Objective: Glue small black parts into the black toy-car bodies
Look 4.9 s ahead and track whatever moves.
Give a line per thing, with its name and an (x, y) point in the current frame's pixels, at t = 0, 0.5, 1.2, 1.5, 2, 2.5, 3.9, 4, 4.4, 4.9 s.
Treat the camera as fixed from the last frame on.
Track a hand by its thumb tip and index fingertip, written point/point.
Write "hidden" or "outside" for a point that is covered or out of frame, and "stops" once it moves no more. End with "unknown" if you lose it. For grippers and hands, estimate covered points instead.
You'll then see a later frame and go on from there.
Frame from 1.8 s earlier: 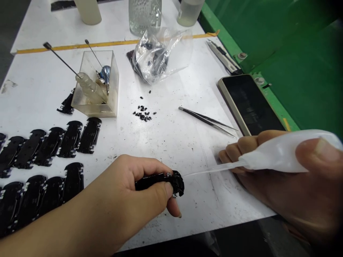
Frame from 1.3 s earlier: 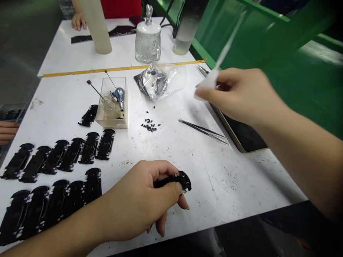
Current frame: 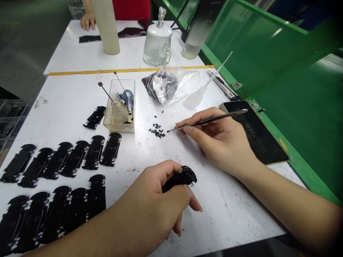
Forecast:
black metal tweezers: (208, 120) (211, 173) (211, 126) (207, 140) (251, 155) (240, 150) (232, 162) (224, 148) (219, 146) (242, 156)
black toy-car body: (178, 178) (170, 169) (166, 166) (161, 164) (159, 165) (160, 166) (162, 172) (163, 167) stops
tiny black plastic part: (168, 131) (168, 139) (170, 140) (176, 165) (174, 166) (175, 169) (176, 167) (176, 167) (176, 168) (177, 172)
left hand: (190, 185)/(194, 199) (181, 173)/(183, 178) (176, 166)/(180, 173) (178, 156)/(174, 162) (176, 156)/(176, 161) (175, 156)/(173, 162) (167, 148)/(179, 169) (176, 156)/(178, 166) (177, 163)/(176, 164) (178, 164)/(175, 168)
right hand: (182, 129)/(188, 124) (189, 163)/(182, 164) (187, 133)/(195, 129) (188, 145)/(196, 140) (201, 164)/(216, 162) (200, 160)/(214, 158) (191, 161)/(205, 161) (194, 150)/(207, 152) (196, 150)/(207, 148) (199, 161)/(218, 165)

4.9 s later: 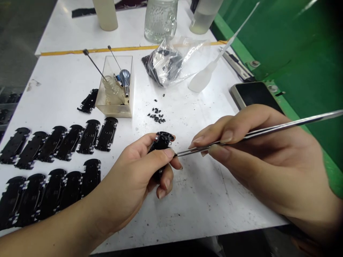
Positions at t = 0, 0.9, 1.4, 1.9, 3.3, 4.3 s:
black metal tweezers: (260, 133) hidden hidden hidden hidden (246, 129)
black toy-car body: (160, 151) (171, 168) (178, 172) (178, 172) (176, 183) (175, 183)
tiny black plastic part: (176, 155) (201, 146) (188, 161) (188, 160) (198, 162) hidden
left hand: (178, 148)/(174, 152) (188, 156)/(190, 167) (200, 169)/(205, 183) (200, 170)/(204, 184) (191, 154)/(199, 186) (191, 156)/(200, 186)
right hand: (202, 144)/(225, 146) (243, 130)/(277, 114) (236, 151)/(264, 145) (226, 151)/(259, 145) (230, 155)/(256, 145) (227, 142)/(223, 128)

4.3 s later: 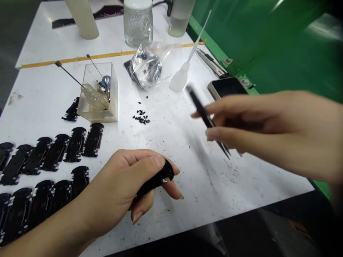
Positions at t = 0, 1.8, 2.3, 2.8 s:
black metal tweezers: (209, 123) (195, 126) stops
black toy-car body: (155, 179) (148, 172) (148, 172) (151, 170)
left hand: (169, 153)/(178, 179) (158, 146)/(174, 163) (158, 147)/(174, 162) (160, 150)/(174, 164)

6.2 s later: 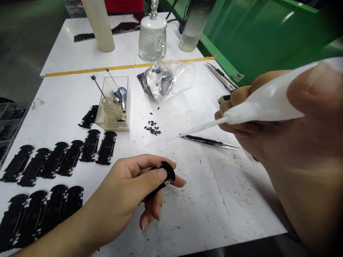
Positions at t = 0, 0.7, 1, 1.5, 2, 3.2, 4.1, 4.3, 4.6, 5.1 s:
white glue bottle with long nozzle: hidden (252, 126) (245, 129) (247, 127) (247, 126) hidden (195, 96) stops
black metal tweezers: (209, 141) (209, 141) (209, 141) (209, 141) (209, 141) (209, 141) (205, 127) (210, 91) (204, 119) (197, 122)
black toy-car body: (159, 180) (159, 178) (159, 178) (159, 178) (160, 178) (159, 176) (152, 170) (151, 170) (149, 169) (147, 169)
left hand: (173, 165)/(177, 172) (176, 171)/(182, 177) (176, 171)/(181, 176) (177, 171)/(181, 176) (175, 170)/(180, 175) (173, 167)/(179, 173) (170, 163)/(172, 167) (167, 161)/(168, 163) (164, 156)/(167, 160) (162, 158)/(165, 162)

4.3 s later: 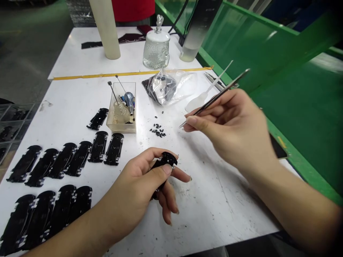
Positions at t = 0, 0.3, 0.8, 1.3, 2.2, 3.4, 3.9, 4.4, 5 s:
black metal tweezers: (215, 98) (208, 123) (203, 126) (206, 126) (300, 203) (269, 168) (245, 162) (254, 145) (246, 153)
black toy-car body: (162, 168) (161, 168) (160, 167) (158, 167) (158, 167) (163, 173) (164, 174) (174, 191) (174, 190)
tiny black plastic part: hidden hidden (163, 136) (163, 136) (213, 183) (179, 179) (178, 184) (184, 170) (179, 177)
left hand: (176, 160)/(177, 163) (173, 156)/(176, 160) (172, 158)/(175, 162) (169, 157)/(173, 159) (171, 161)/(174, 156) (184, 170)/(181, 165) (185, 170)/(180, 170) (189, 183)/(197, 191) (188, 184)/(199, 194)
right hand: (189, 119)/(212, 107) (178, 128)/(187, 125) (174, 131)/(183, 127) (176, 130)/(185, 127) (239, 188)/(250, 190) (209, 170)/(233, 166) (200, 174)/(222, 169) (211, 153)/(232, 149) (205, 167)/(227, 163)

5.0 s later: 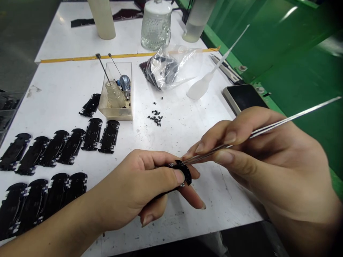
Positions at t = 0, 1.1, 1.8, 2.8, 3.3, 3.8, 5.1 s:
black metal tweezers: (260, 131) (266, 123) (212, 125) stops
black toy-car body: (173, 176) (171, 183) (167, 179) (160, 173) (161, 171) (163, 173) hidden
thin metal rod with dark flat head: (105, 71) (105, 71) (105, 71) (230, 129) hidden (100, 52) (102, 74)
left hand: (187, 171)/(199, 180) (184, 157)/(196, 185) (178, 158)/(190, 178) (168, 146)/(186, 165) (170, 148)/(186, 167) (171, 149)/(185, 168) (126, 236)/(143, 175)
right hand: (208, 151)/(234, 144) (227, 137)/(231, 118) (126, 76)/(132, 62) (247, 113)/(215, 125) unknown

